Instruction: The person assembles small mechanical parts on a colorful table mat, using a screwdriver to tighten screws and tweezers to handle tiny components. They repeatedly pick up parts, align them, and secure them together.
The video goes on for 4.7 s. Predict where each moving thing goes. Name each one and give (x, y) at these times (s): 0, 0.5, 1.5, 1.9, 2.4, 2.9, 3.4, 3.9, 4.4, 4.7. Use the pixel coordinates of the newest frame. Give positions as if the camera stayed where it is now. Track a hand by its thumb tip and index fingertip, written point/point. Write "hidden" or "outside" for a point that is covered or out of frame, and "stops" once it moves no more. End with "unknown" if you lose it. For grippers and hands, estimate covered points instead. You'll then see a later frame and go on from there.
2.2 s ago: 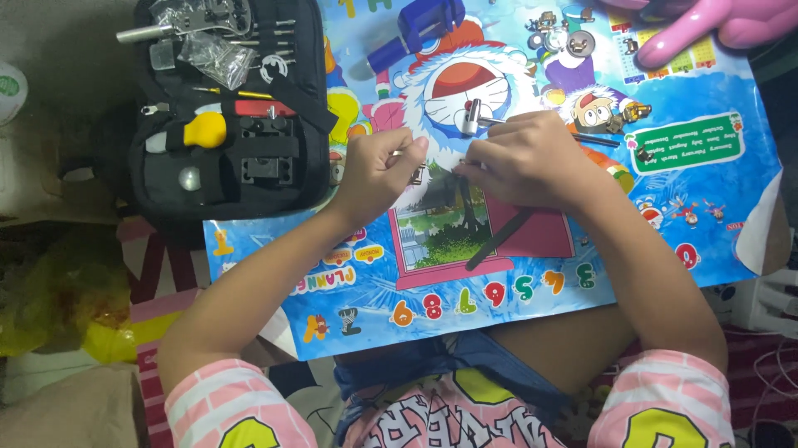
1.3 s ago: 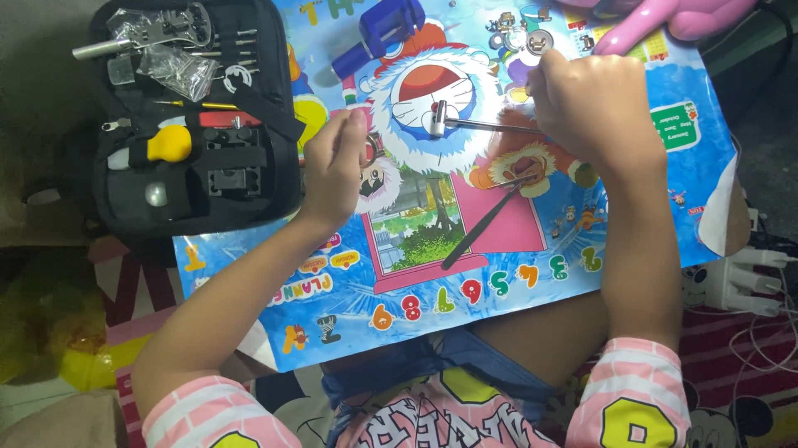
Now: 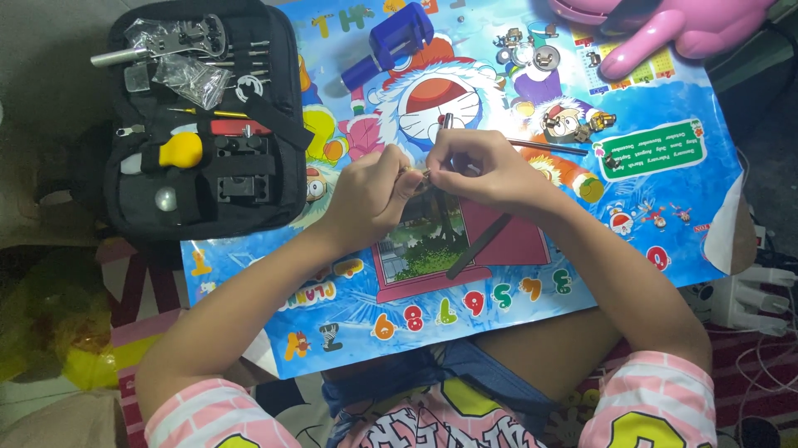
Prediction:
left hand: (420, 174)/(404, 183) (418, 169)/(403, 178) (415, 164)/(406, 185) (412, 159)/(403, 181) (412, 165)/(401, 185) (417, 178)/(401, 193) (405, 169)/(398, 188) (410, 168)/(396, 190) (419, 175)/(403, 195) (422, 175)/(401, 195)
right hand: (431, 176)/(434, 181) (427, 181)/(432, 180) (429, 176)/(432, 183) (426, 167)/(424, 176) (425, 176)/(425, 182) (425, 176)/(423, 187) (426, 175)/(419, 188) (425, 183)/(424, 177) (428, 186)/(423, 189) (426, 181)/(422, 190)

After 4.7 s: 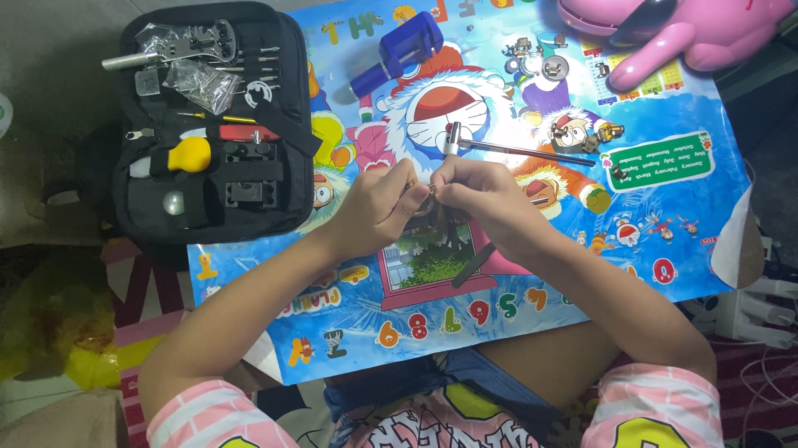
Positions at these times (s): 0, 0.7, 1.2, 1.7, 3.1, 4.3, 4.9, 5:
round metal watch case: (420, 195) (420, 196) (421, 195) (419, 197) (419, 206) (384, 162) stops
left hand: (428, 186)/(407, 205) (427, 182)/(403, 204) (427, 182)/(406, 204) (426, 183)/(405, 205) (423, 187)/(411, 210) (380, 133)/(381, 166) stops
right hand: (432, 191)/(428, 200) (431, 204)/(428, 204) (431, 205)/(431, 203) (427, 197)/(427, 205) (429, 205)/(427, 192) (454, 177)/(453, 176) (458, 167)/(456, 167) (457, 167)/(455, 165)

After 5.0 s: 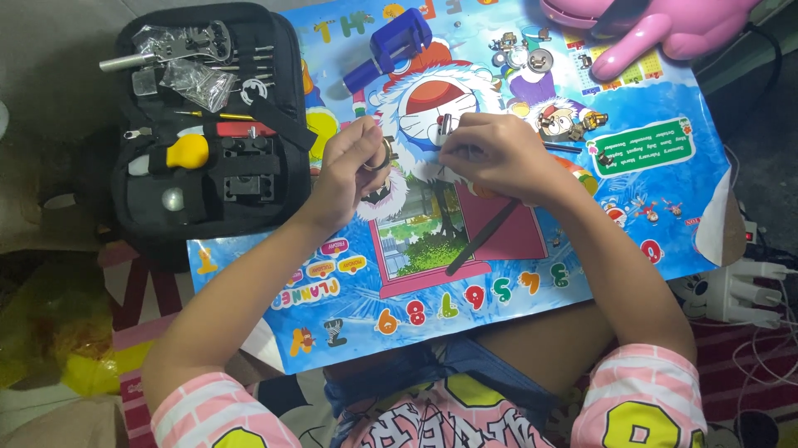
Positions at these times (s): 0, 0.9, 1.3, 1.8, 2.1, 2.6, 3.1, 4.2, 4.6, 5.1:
small watchmaker's hammer: (451, 127) (466, 131) (475, 117) (475, 96) (475, 99) (474, 111) (462, 107) (476, 129) (470, 134) (507, 157)
left hand: (373, 126)/(376, 161) (383, 134)/(381, 144) (383, 134)/(380, 141) (386, 136)/(385, 142) (385, 135)/(385, 142) (388, 136)/(388, 141) (391, 137)/(395, 149) (391, 136)/(396, 151) (391, 137)/(396, 152) (393, 144)/(393, 147)
right hand: (448, 158)/(446, 156) (466, 139)/(478, 115) (480, 117)/(487, 114) (483, 116)/(481, 62) (479, 120)/(468, 66) (464, 118)/(460, 104) (467, 121)/(451, 113) (463, 122)/(468, 131) (459, 124)/(467, 133) (497, 89)/(485, 66)

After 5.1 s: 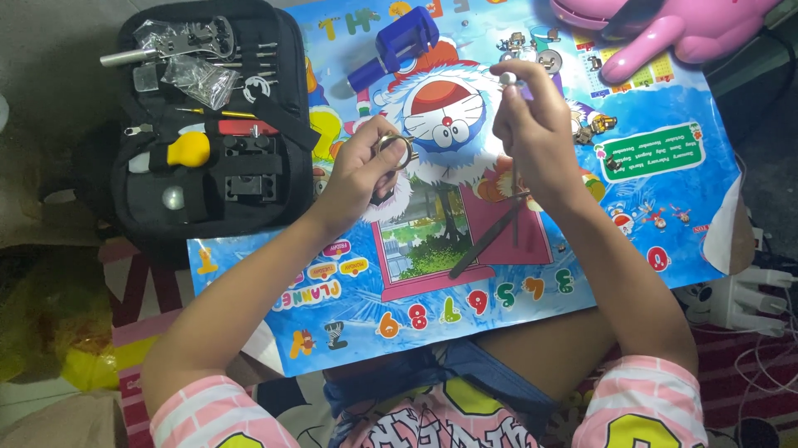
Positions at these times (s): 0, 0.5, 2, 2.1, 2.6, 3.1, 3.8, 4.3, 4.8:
round metal watch case: (394, 152) (391, 151) (347, 126) (349, 126) (380, 138) (396, 145) (394, 125) (405, 124) (403, 143)
small watchmaker's hammer: (514, 162) (497, 102) (411, 121) (412, 121) (416, 118) stops
left hand: (400, 147)/(400, 150) (397, 144)/(396, 149) (339, 111)/(348, 132) (341, 110)/(350, 132) (380, 128)/(387, 141) (396, 144)/(407, 147) (387, 126)/(403, 110) (397, 128)/(417, 109) (400, 140)/(415, 143)
right hand: (505, 93)/(494, 71) (528, 77)/(544, 38) (484, 128)/(463, 95) (488, 122)/(467, 99) (492, 138)/(469, 128) (460, 158)/(456, 154) (630, 82)/(624, 73) (567, 116)/(565, 105) (511, 145)/(501, 136)

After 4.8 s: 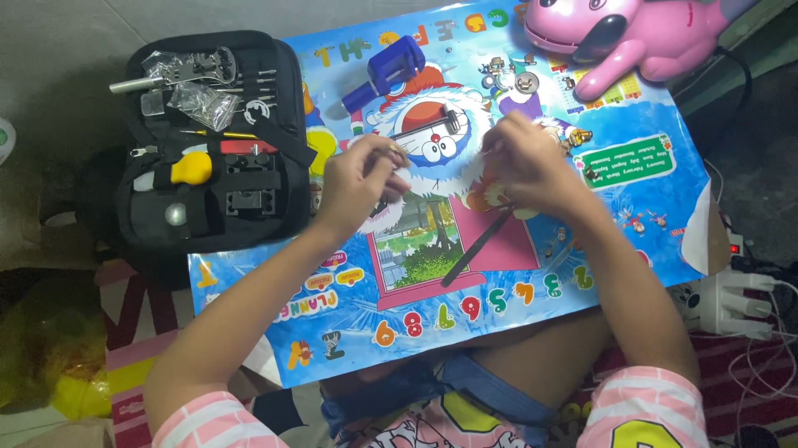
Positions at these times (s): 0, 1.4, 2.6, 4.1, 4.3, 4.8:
round metal watch case: (391, 159) (405, 188) (401, 190) stops
left hand: (389, 157)/(402, 159) (415, 200)/(419, 192) (416, 205)/(414, 198) stops
right hand: (494, 159)/(484, 151) (433, 193)/(429, 187) (430, 196)/(425, 191) (430, 199)/(426, 196) (430, 200)/(425, 195) (456, 164)/(454, 159)

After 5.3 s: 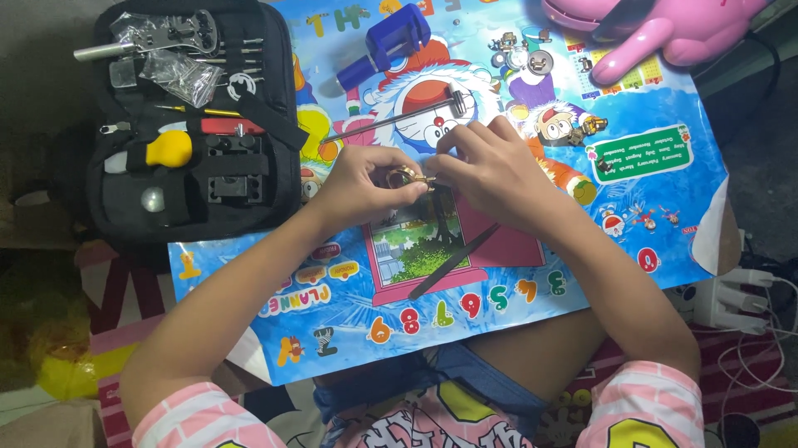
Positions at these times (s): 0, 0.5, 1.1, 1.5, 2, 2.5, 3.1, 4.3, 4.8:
right hand: (435, 168)/(440, 168) (442, 169)/(454, 172) (588, 70)/(589, 58) (549, 64)/(547, 61) (551, 80)/(543, 63) (571, 57)/(571, 57) (462, 140)/(458, 143) (465, 157)/(434, 136) (449, 161)/(431, 147)

